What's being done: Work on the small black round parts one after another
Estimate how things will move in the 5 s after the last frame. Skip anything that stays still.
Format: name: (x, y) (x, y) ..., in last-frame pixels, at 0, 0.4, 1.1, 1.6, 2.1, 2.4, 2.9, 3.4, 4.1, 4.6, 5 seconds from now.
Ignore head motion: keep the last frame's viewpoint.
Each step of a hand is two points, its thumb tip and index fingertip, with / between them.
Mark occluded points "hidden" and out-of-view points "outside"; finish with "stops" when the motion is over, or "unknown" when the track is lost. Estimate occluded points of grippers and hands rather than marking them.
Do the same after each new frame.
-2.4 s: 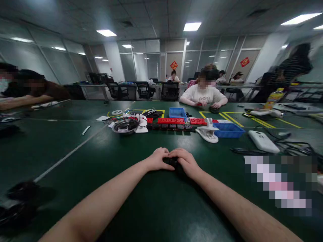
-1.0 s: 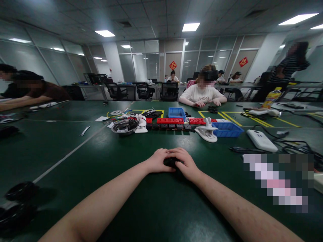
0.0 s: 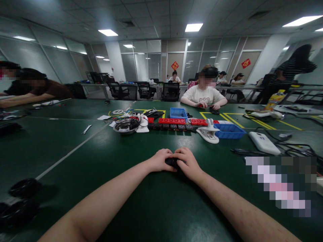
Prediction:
left hand: (176, 172)/(177, 160) (177, 175)/(179, 156) (177, 170)/(176, 159) (177, 173)/(178, 162) (179, 173)/(176, 155) (178, 172)/(174, 161) (175, 172)/(174, 167) (181, 175)/(177, 157) (176, 173)/(178, 162) (181, 178)/(179, 157) (178, 170)/(173, 159)
right hand: (178, 160)/(169, 158) (176, 158)/(171, 152) (176, 161)/(172, 158) (178, 166)/(174, 166) (172, 161)/(171, 156) (172, 161)/(173, 159) (178, 167)/(174, 169) (171, 160)/(175, 155) (174, 164)/(171, 162) (174, 160)/(172, 155) (171, 161)/(174, 158)

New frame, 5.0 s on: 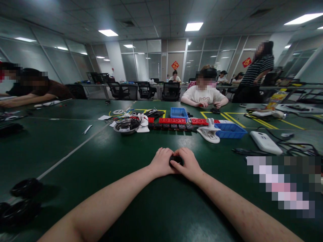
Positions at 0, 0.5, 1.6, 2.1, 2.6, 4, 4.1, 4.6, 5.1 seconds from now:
left hand: (179, 170)/(174, 159) (176, 171)/(175, 164) (176, 171)/(176, 161) (180, 174)/(179, 152) (178, 169)/(175, 159) (178, 170)/(176, 160) (177, 170)/(176, 160) (179, 174)/(179, 157) (178, 170)/(175, 160)
right hand: (171, 161)/(174, 158) (179, 164)/(173, 164) (178, 162)/(172, 161) (174, 160)/(172, 152) (173, 160)/(173, 156) (175, 160)/(171, 156) (176, 161)/(171, 158) (176, 160)/(172, 156) (172, 160)/(173, 157)

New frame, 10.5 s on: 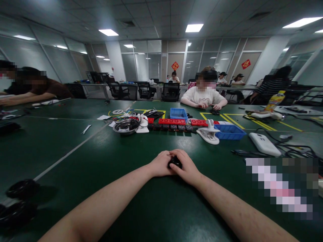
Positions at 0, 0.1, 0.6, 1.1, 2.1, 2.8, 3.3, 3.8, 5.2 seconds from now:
small black round part: (175, 163) (175, 163) (174, 162) (174, 164) (175, 164) (175, 163) (173, 163) (173, 158) (172, 155)
left hand: (178, 173)/(178, 161) (178, 173)/(179, 161) (179, 172)/(179, 158) (178, 173)/(176, 161) (180, 173)/(176, 160) (177, 172)/(172, 159) (175, 171)/(177, 160) (175, 166)/(172, 158) (176, 165)/(170, 152)
right hand: (170, 165)/(169, 155) (171, 164)/(169, 155) (172, 160)/(169, 153) (177, 158)/(174, 151) (182, 154)/(179, 150) (175, 161)/(178, 155) (179, 163)/(171, 157) (173, 152)/(172, 153) (174, 149)/(173, 141)

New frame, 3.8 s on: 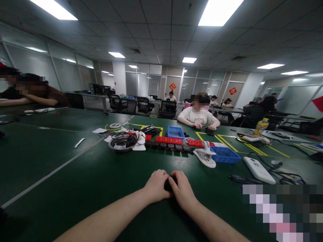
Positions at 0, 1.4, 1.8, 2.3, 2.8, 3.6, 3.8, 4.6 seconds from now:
left hand: (173, 193)/(170, 183) (174, 192)/(167, 175) (172, 189)/(168, 179) (170, 189)/(170, 179) (172, 192)/(171, 175) (172, 193)/(171, 179) (174, 196)/(172, 177) (175, 192)/(168, 177)
right hand: (171, 176)/(170, 177) (172, 173)/(171, 164) (169, 176)/(170, 174) (170, 178)/(166, 174) (168, 178)/(169, 168) (174, 180)/(165, 178) (169, 179)/(166, 172) (168, 177)/(169, 171)

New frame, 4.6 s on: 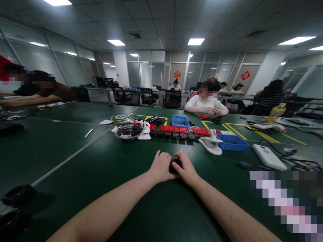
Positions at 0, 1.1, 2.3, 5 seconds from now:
small black round part: (175, 166) (176, 167) (176, 170) (182, 161)
left hand: (179, 176)/(173, 163) (180, 180)/(176, 161) (175, 180)/(176, 171) unknown
right hand: (173, 162)/(173, 157) (175, 163)/(175, 159) (175, 172)/(175, 167) (181, 164)/(181, 155)

